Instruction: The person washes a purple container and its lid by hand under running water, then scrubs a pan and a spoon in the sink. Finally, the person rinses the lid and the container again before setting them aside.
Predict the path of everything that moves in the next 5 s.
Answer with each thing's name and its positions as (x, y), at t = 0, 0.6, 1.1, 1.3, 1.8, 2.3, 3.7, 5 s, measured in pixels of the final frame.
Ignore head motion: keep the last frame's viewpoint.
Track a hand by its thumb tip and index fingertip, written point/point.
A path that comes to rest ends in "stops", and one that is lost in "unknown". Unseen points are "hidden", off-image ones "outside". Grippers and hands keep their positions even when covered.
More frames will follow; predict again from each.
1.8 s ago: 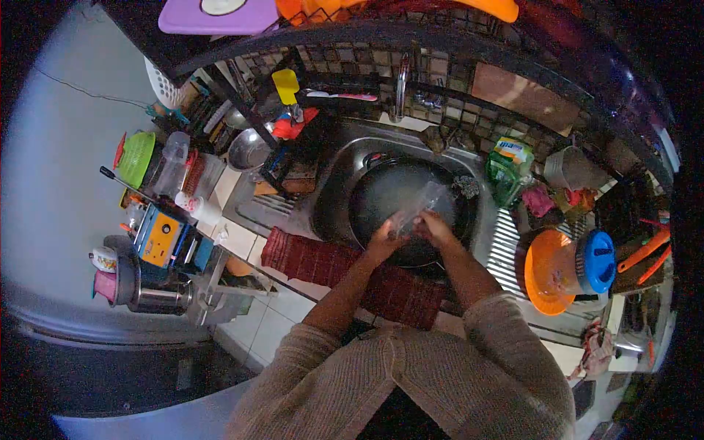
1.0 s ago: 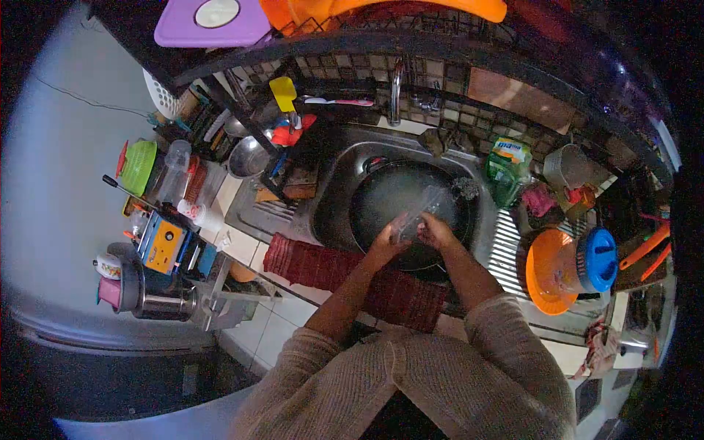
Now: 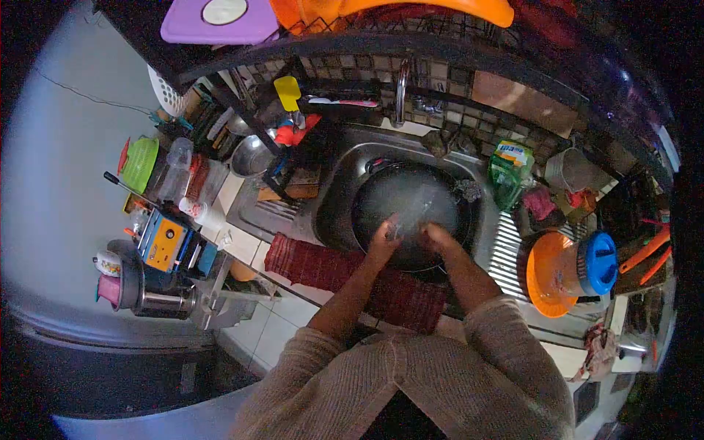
clear rectangular plastic container: (415, 212) (413, 212) (411, 208) (406, 209) (395, 210) (395, 211) (406, 216) (409, 225)
left hand: (405, 238)/(397, 215) (398, 234)/(389, 214) (399, 233)/(387, 209) (398, 233)/(387, 210) (385, 224)/(378, 211) (386, 227)/(381, 213) (396, 234)/(390, 217) (395, 237)/(391, 220)
right hand: (421, 230)/(421, 231) (430, 212)/(439, 204) (424, 213)/(426, 211) (425, 215)/(423, 214) (419, 220)/(415, 216) (418, 219)/(419, 226) (414, 230)/(425, 224) (418, 220)/(427, 210)

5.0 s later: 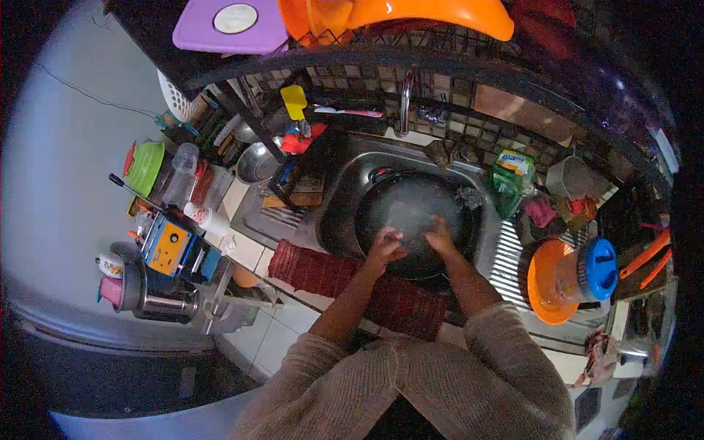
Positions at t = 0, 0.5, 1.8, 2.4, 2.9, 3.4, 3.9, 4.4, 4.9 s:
left hand: (398, 245)/(394, 229) (381, 231)/(384, 230) (389, 223)/(389, 220) (391, 230)/(390, 223) (392, 224)/(393, 221) (392, 232)/(392, 226) (388, 232)/(386, 224) (389, 231)/(393, 218) (393, 225)/(395, 216)

